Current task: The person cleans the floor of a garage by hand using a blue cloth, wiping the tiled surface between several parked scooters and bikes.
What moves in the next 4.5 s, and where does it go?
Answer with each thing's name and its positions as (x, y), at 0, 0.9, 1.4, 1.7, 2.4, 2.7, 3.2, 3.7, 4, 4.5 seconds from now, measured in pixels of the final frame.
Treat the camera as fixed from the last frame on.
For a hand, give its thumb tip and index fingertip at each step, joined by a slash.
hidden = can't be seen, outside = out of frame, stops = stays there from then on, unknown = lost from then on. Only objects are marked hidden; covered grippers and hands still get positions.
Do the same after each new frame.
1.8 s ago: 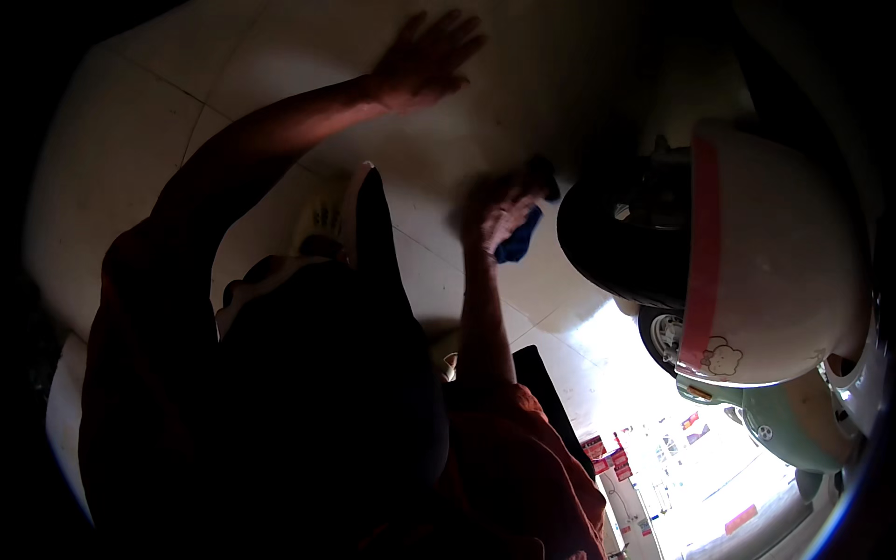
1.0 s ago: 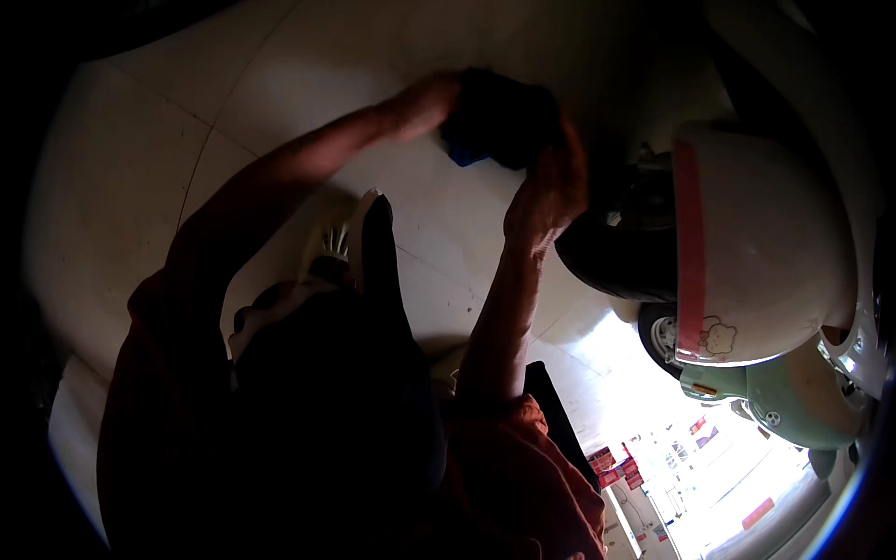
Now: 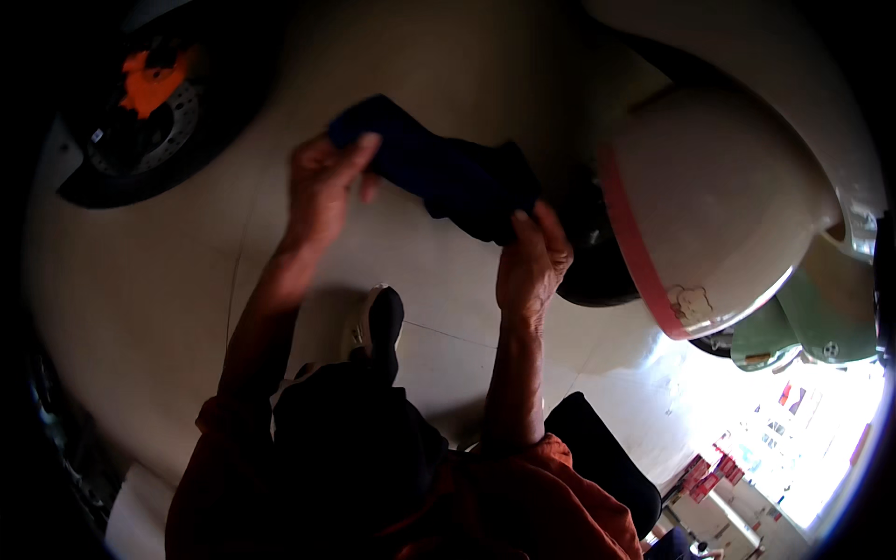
blue cloth: (445, 168) (391, 180) (317, 199) (316, 103) (297, 199) (307, 132) (324, 121) (378, 35) (448, 21) (572, 58)
left hand: (368, 142)/(372, 161) (419, 193)/(415, 157) (334, 217)/(317, 177) (327, 94)/(313, 64) (311, 208)/(289, 172) (316, 126)/(298, 94) (334, 115)/(315, 87) (380, 8)/outside outside (591, 62)/(586, 39)
right hand: (518, 218)/(526, 196) (506, 192)/(528, 180) (510, 194)/(535, 180) (511, 195)/(537, 182) (507, 191)/(533, 177) (509, 194)/(534, 181) (509, 193)/(537, 179) (510, 204)/(536, 190) stops

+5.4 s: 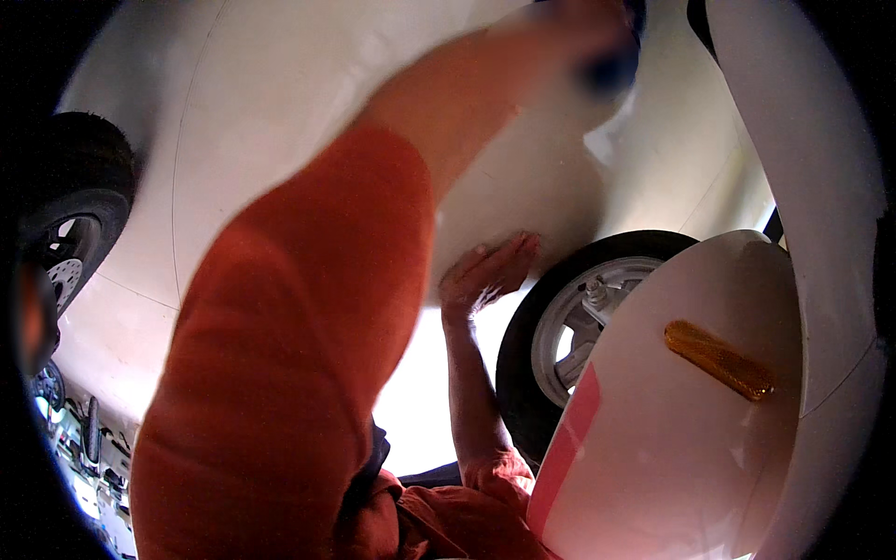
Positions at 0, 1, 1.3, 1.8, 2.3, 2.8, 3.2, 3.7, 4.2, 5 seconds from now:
blue cloth: (610, 49) (471, 9) (418, 5) (631, 152) (637, 92) (635, 61) (582, 130) outside outside outside

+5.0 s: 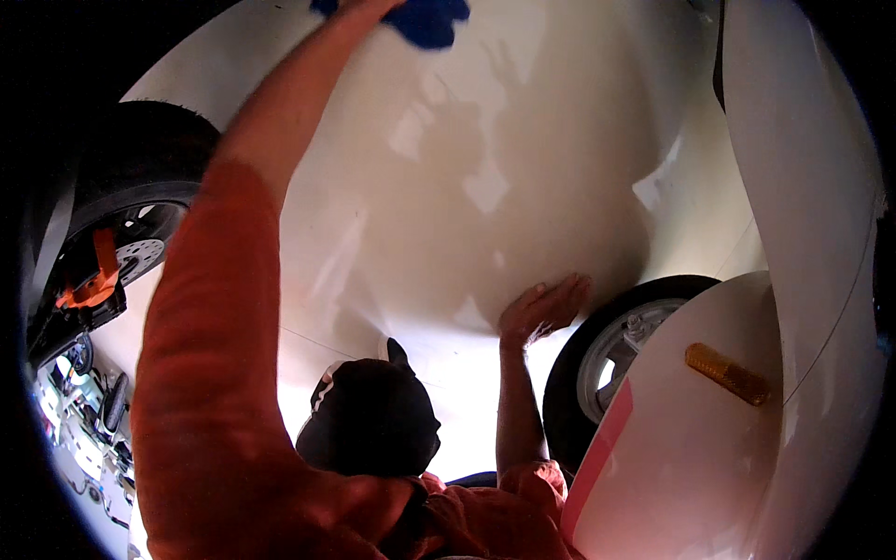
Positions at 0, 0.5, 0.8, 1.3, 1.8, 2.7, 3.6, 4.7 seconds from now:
blue cloth: (417, 18) (548, 120) (461, 198) (336, 247) (573, 201) (278, 187) (301, 193) hidden
left hand: outside (577, 135)/(587, 90) (472, 225)/(486, 174) (364, 253)/(349, 217) (591, 233)/(609, 202) (283, 175)/(252, 152) (316, 193)/(299, 155) unknown
right hand: (544, 285)/(579, 276) (542, 282)/(577, 274) (540, 275)/(574, 267) (520, 274)/(558, 263) (500, 293)/(536, 280) (505, 290)/(539, 276) (508, 294)/(543, 277) (494, 304)/(528, 287)

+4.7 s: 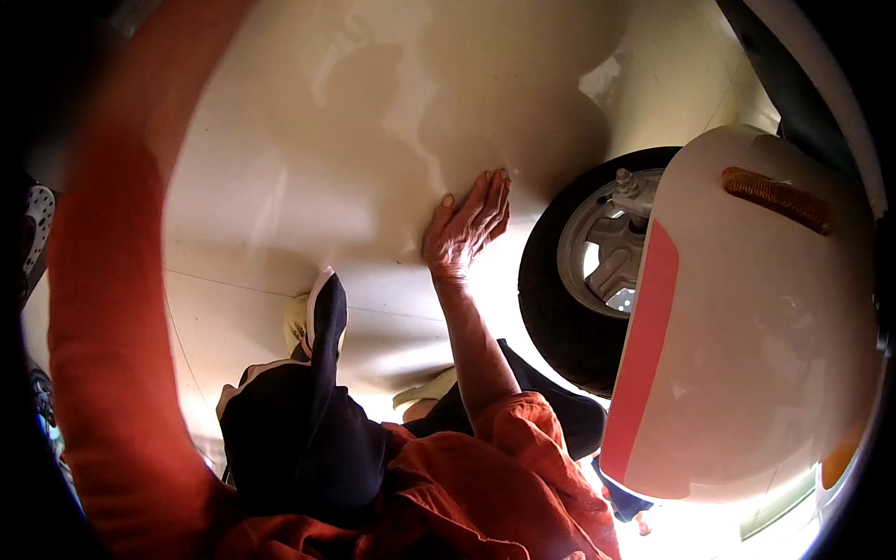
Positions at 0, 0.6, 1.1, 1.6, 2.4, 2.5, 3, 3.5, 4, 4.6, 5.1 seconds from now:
blue cloth: hidden (469, 83) (366, 93) (436, 235) (546, 251) (557, 262) (553, 246) (638, 246) (595, 226) (623, 278) (630, 235)
right hand: (442, 195)/(481, 171) (448, 188)/(487, 165) (429, 187)/(454, 160) (532, 294)/(534, 272) (583, 296)/(611, 298) (578, 288)/(611, 286) (534, 255)/(559, 232) (640, 223)/(654, 233) (571, 238)/(600, 225) (628, 261)/(638, 266) (622, 244)/(638, 235)

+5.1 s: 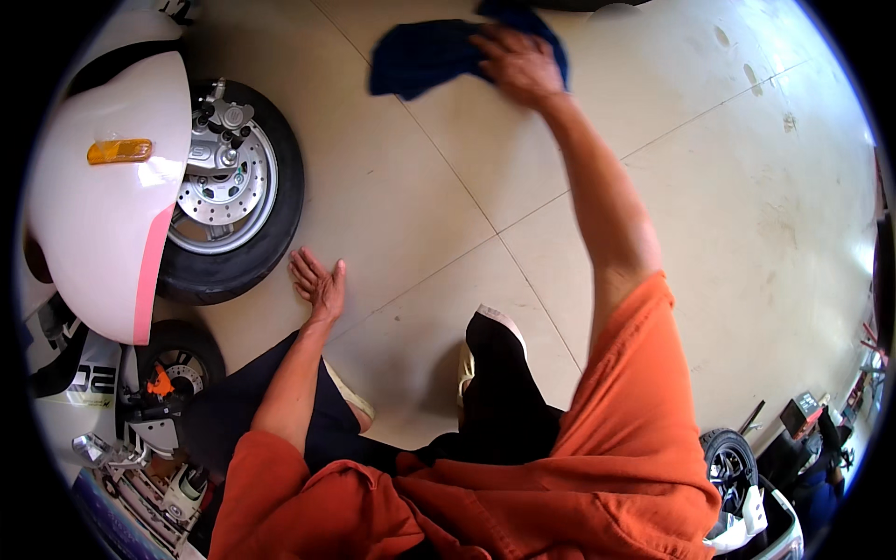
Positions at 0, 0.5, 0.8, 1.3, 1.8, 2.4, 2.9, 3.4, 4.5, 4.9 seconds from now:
blue cloth: (469, 50) (499, 58) (386, 154) (626, 94) (428, 183) (623, 68) (382, 98) (446, 24) (354, 173) (449, 48)
right hand: (484, 63)/(478, 36) (463, 67)/(480, 40) (380, 206)/(366, 180) (632, 115)/(648, 92) (424, 243)/(404, 215) (621, 67)/(648, 58) (361, 144)/(353, 111) (436, 33)/(452, 4) (353, 199)/(337, 177) (432, 73)/(443, 43)

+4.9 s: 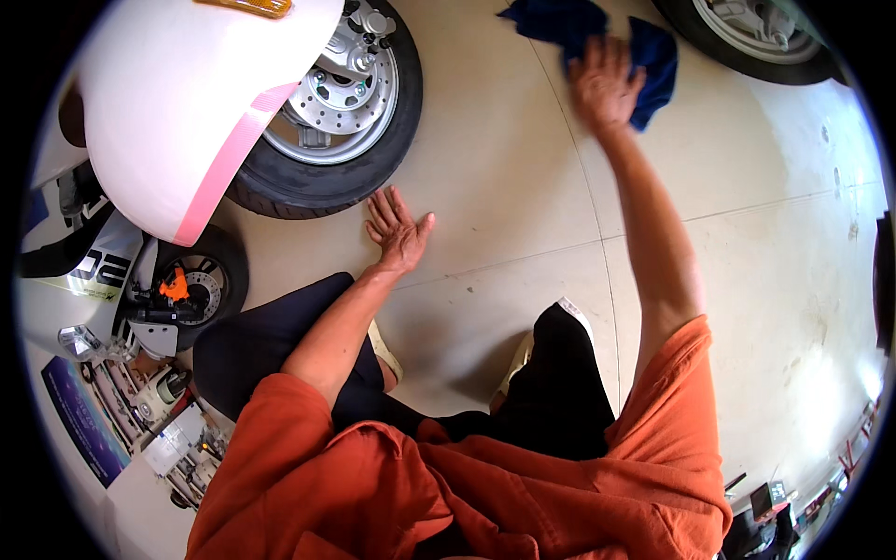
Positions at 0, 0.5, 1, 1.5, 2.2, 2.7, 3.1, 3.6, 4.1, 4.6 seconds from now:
blue cloth: (599, 45) (492, 161) (564, 150) (476, 206) (480, 154) (535, 174) (541, 126) (542, 7) outside outside
left hand: (437, 216)/(389, 188) (439, 212)/(392, 180) (418, 205)/(384, 181) (461, 216)/(417, 198) (465, 122)/(414, 126) (566, 177)/(571, 131) (574, 146)/(581, 107) (580, 18)/outside outside outside
right hand: (575, 61)/(594, 37) (512, 195)/(493, 166) (529, 191)/(527, 159) (606, 118)/(615, 91) (614, 120)/(624, 92) (611, 120)/(624, 94) (620, 120)/(626, 97) (617, 127)/(626, 103) (626, 52)/(642, 28) (628, 56)/(644, 32)

